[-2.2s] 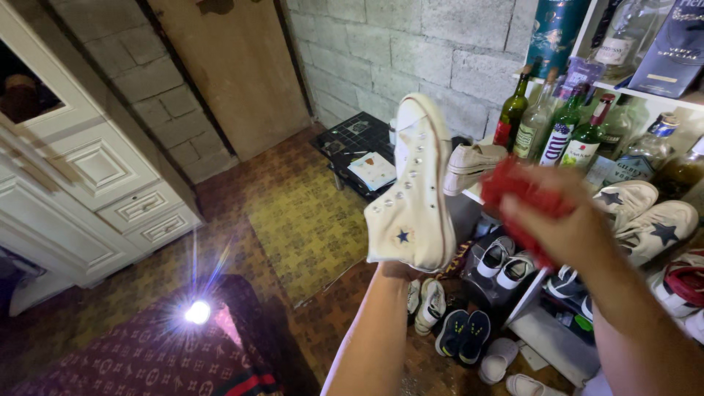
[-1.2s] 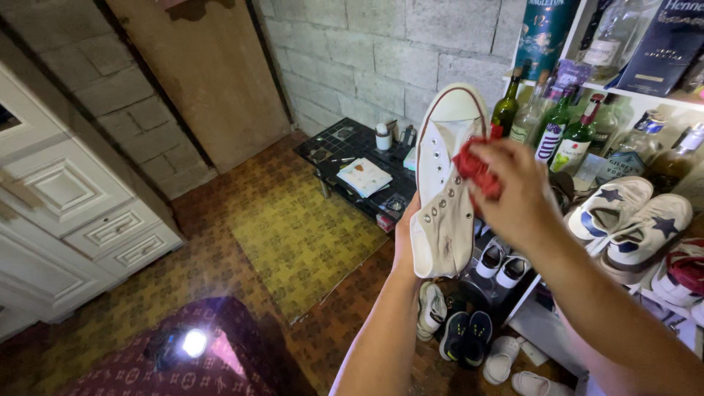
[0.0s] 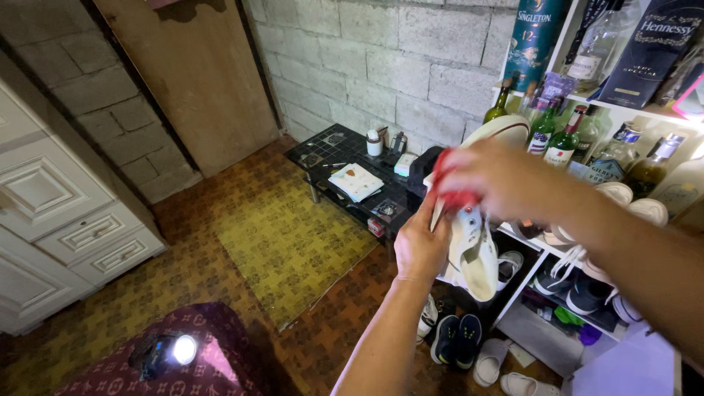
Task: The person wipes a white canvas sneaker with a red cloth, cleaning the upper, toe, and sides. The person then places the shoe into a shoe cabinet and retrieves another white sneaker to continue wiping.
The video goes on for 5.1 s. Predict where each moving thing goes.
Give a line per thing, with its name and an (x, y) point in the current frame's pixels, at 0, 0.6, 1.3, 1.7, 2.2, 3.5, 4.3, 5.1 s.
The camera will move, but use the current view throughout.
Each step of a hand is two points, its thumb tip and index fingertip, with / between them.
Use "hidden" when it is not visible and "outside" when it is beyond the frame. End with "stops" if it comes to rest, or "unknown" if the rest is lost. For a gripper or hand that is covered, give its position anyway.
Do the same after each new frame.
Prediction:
white high-top canvas sneaker: (475, 215) (453, 181) (434, 187) (430, 184) (409, 183) (467, 195) (475, 213) (407, 182)
red cloth: (449, 181) (513, 186) (516, 127) (459, 173) (502, 217) (527, 158) (441, 152) (439, 223)
left hand: (449, 216)/(433, 193) (433, 202)/(427, 185) (414, 194)/(434, 180) (418, 193)/(438, 179) (403, 188)/(423, 176) (429, 204)/(475, 207) (445, 198)/(438, 176) (373, 189)/(401, 180)
right hand: (461, 202)/(442, 196) (501, 164)/(496, 156) (510, 118)/(526, 90) (451, 190)/(447, 156) (487, 230)/(491, 199) (521, 129)/(513, 126) (453, 161)/(438, 154) (450, 261)/(429, 237)

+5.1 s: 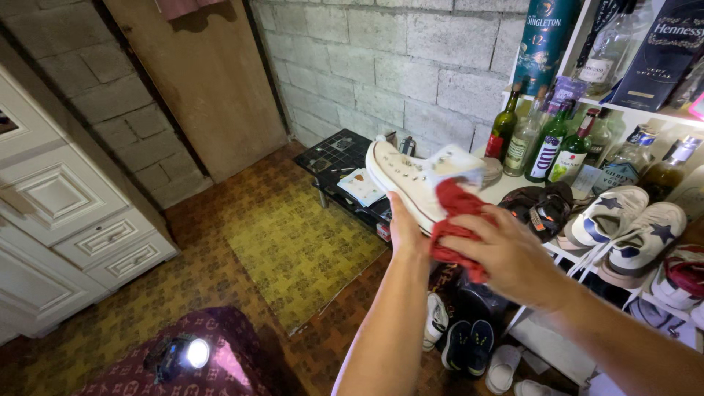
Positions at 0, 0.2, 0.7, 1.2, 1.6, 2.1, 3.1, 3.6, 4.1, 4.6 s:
white high-top canvas sneaker: (424, 185) (417, 192) (428, 202) (491, 216) (490, 234) (503, 260) (543, 333) (573, 350) (585, 316) (584, 283)
red cloth: (459, 225) (506, 212) (504, 213) (552, 269) (531, 268) (545, 302) (546, 386) (568, 392) (584, 342) (582, 303)
left hand: (390, 193)/(417, 183) (390, 192)/(419, 180) (412, 205)/(411, 193) (483, 243)/(472, 213) (479, 257)/(474, 228) (485, 275)/(458, 252) (529, 340)/(521, 308) (559, 349)/(551, 321) (571, 331)/(568, 314) (579, 325)/(579, 310)
right hand: (470, 264)/(449, 240) (505, 216)/(495, 199) (508, 222)/(488, 206) (531, 271)/(525, 225) (525, 277)/(508, 222) (531, 295)/(536, 273) (536, 378)/(563, 353) (555, 383)/(559, 368) (579, 329)/(590, 318) (582, 291)/(593, 284)

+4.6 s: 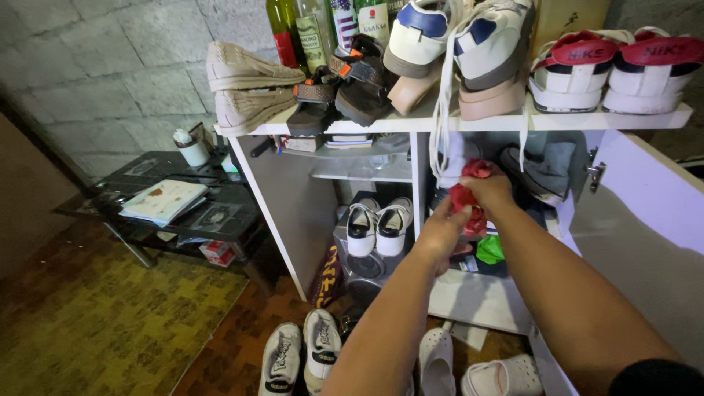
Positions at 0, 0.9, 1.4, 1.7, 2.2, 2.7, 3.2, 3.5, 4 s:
red cloth: (471, 198) (513, 220) (516, 208) (511, 204) (516, 202) (525, 191) (483, 239) (437, 275) (442, 322)
white high-top canvas sneaker: (541, 172) (541, 172) (527, 158) (517, 154) (527, 159) (542, 153) (541, 193) stops
left hand: (470, 210)/(464, 196) (465, 237)/(452, 227) (481, 242)/(472, 234) (483, 243)/(477, 234) (490, 240)/(480, 230) (501, 233)/(483, 214) (459, 232)/(457, 228) (404, 255)/(437, 253) (393, 308)/(412, 317)
right hand: (462, 182)/(470, 168) (518, 200)/(530, 197) (517, 188)/(530, 174) (501, 187)/(522, 172) (502, 194)/(512, 165) (521, 188)/(529, 161) (468, 220)/(475, 206) (430, 275)/(439, 239) (437, 325)/(443, 298)

